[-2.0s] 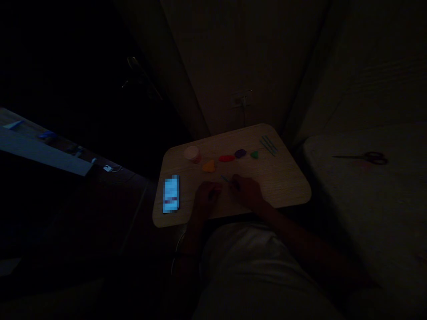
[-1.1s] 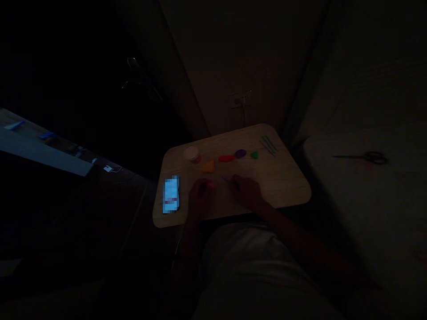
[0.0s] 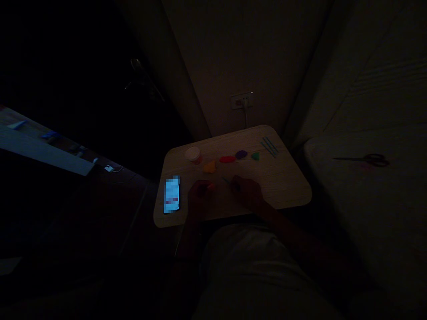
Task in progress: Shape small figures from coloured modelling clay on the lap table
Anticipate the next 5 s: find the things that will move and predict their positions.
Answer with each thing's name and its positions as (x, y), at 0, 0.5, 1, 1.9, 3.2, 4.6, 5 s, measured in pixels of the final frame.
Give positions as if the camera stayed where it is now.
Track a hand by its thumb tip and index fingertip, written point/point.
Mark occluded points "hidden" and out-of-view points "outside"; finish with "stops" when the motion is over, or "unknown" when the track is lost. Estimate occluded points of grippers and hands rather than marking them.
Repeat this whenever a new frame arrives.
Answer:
pink clay ball: (211, 187) (231, 173) (234, 177) (235, 179) (234, 180) (229, 173) (230, 173)
light blue sculpting tool: (227, 180) (240, 165) (240, 167) (239, 169) (239, 170) (250, 163) (247, 164)
left hand: (214, 186)/(210, 185) (234, 171)/(227, 172) (234, 176)/(228, 178) (231, 178)/(231, 177) (234, 179)/(228, 175) (232, 175)/(232, 169) (232, 173)/(231, 170)
right hand: (230, 185)/(231, 186) (243, 176)/(235, 172) (236, 180)/(235, 179) (234, 180)/(233, 181) (237, 179)/(234, 180) (248, 167)/(246, 169) (246, 168)/(246, 170)

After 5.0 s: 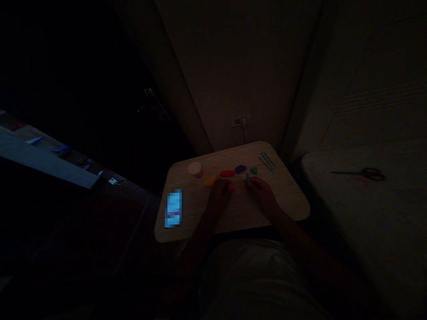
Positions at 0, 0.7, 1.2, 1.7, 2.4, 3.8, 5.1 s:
light blue sculpting tool: (248, 179) (246, 180) (239, 180) (242, 181) (243, 179) (247, 184) (247, 188)
left hand: (233, 187)/(232, 184) (232, 188)/(232, 183) (234, 191)/(237, 178) (234, 189)/(237, 181) (233, 187)/(235, 175) (234, 190)/(234, 186) (236, 194)/(234, 190)
right hand: (246, 182)/(246, 184) (246, 184)/(245, 187) (239, 184)/(240, 185) (239, 184)/(241, 187) (243, 182)/(244, 185) (247, 187)/(247, 190) (246, 191)/(246, 194)

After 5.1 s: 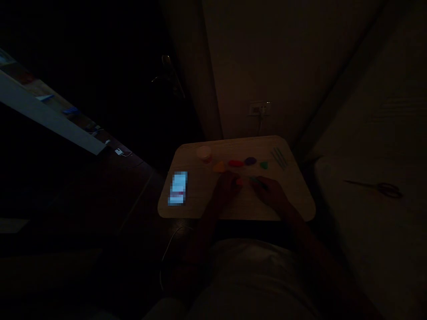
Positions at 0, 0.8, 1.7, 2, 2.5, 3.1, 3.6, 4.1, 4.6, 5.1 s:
orange clay piece: (219, 166) (219, 166) (219, 166) (219, 166) (221, 165) (227, 176) (226, 174) (225, 174) (233, 176) (232, 169)
light blue sculpting tool: (254, 180) (254, 181) (253, 180) (253, 180) (254, 179) (253, 179) (254, 179) (255, 177) (251, 174) (246, 166)
left hand: (241, 184)/(240, 180) (240, 184)/(241, 180) (241, 185)/(240, 178) (231, 177)/(227, 166) (223, 174)/(223, 163) (233, 180)/(225, 166) (229, 176)/(223, 167) (225, 171)/(224, 169) (235, 174)/(229, 176) (235, 165)/(231, 167)
right hand: (252, 183)/(252, 187) (253, 184)/(252, 186) (253, 184)/(251, 186) (253, 184)/(252, 187) (253, 184)/(252, 186) (253, 184)/(251, 186) (253, 184)/(252, 187) (252, 182)/(252, 185) (247, 178)/(245, 180) (239, 169)/(236, 168)

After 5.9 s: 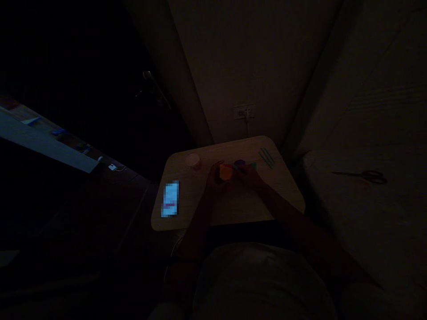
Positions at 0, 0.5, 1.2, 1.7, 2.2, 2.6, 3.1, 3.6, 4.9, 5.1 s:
pink clay ball: (228, 187) (228, 187) (228, 187) (228, 187) (228, 187) (228, 187) (228, 187) (228, 186) (239, 178) (238, 180)
orange clay piece: (225, 172) (225, 173) (223, 175) (223, 173) (214, 172) (213, 172) (213, 172) (214, 171) hidden hidden
light blue sculpting tool: (236, 168) (236, 169) (236, 171) (237, 172) (242, 169) (251, 172) (252, 173) (267, 179) stops
left hand: (233, 181)/(223, 163) (227, 175)/(225, 170) (226, 175)/(223, 172) (226, 173)/(222, 168) (215, 170)/(209, 170) (215, 171)/(210, 168) (217, 171)/(212, 168) (218, 171)/(213, 168) (237, 186)/(237, 171) (240, 186)/(239, 174)
right hand: (232, 171)/(230, 171) (231, 172)/(230, 171) (230, 175)/(228, 172) (230, 174)/(228, 172) (240, 170)/(237, 170) (253, 178)/(249, 172) (254, 179)/(252, 173) (228, 188)/(227, 181) (238, 178)/(240, 176) (238, 180)/(241, 175)

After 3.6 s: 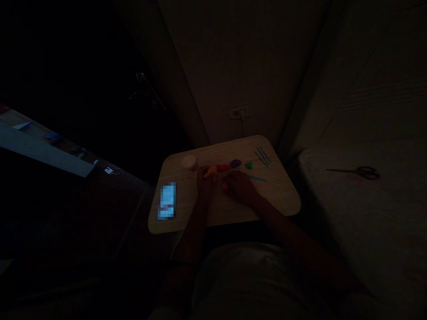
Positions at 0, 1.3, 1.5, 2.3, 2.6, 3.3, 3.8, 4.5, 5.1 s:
pink clay ball: (225, 187) (235, 178) (234, 180) (232, 183) (231, 183) (227, 179) (228, 180) (233, 182) (238, 179)
left hand: (214, 172)/(210, 169) (234, 186)/(234, 172) (237, 186)/(235, 175) (235, 184)/(237, 176) (235, 184)/(235, 178) (231, 179)/(230, 173) (231, 180)/(230, 176) (236, 185)/(236, 178) (232, 183)/(235, 175)
right hand: (225, 188)/(224, 181) (235, 179)/(237, 177) (234, 180)/(238, 175) (232, 183)/(234, 173) (235, 180)/(234, 173) (237, 186)/(227, 178) (238, 187)/(229, 180) (232, 184)/(233, 182) (238, 178)/(237, 171)

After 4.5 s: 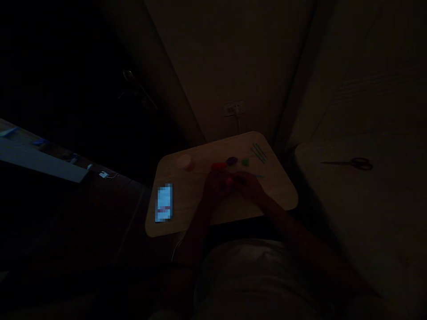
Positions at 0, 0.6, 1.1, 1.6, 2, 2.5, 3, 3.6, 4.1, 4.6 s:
left hand: (232, 183)/(232, 176) (228, 181)/(231, 173) (230, 181)/(229, 180) (229, 181)/(227, 182) (228, 181)/(227, 182) (223, 182)/(223, 173) (217, 187)/(220, 178) (219, 184)/(220, 179) (217, 183)/(217, 177) (220, 190)/(228, 182)
right hand: (228, 182)/(229, 180) (234, 176)/(233, 169) (232, 177)/(231, 176) (234, 179)/(232, 173) (232, 178)/(230, 177) (235, 178)/(232, 174) (235, 178)/(232, 175) (235, 180)/(230, 176) (238, 177)/(236, 177) (238, 180)/(235, 180)

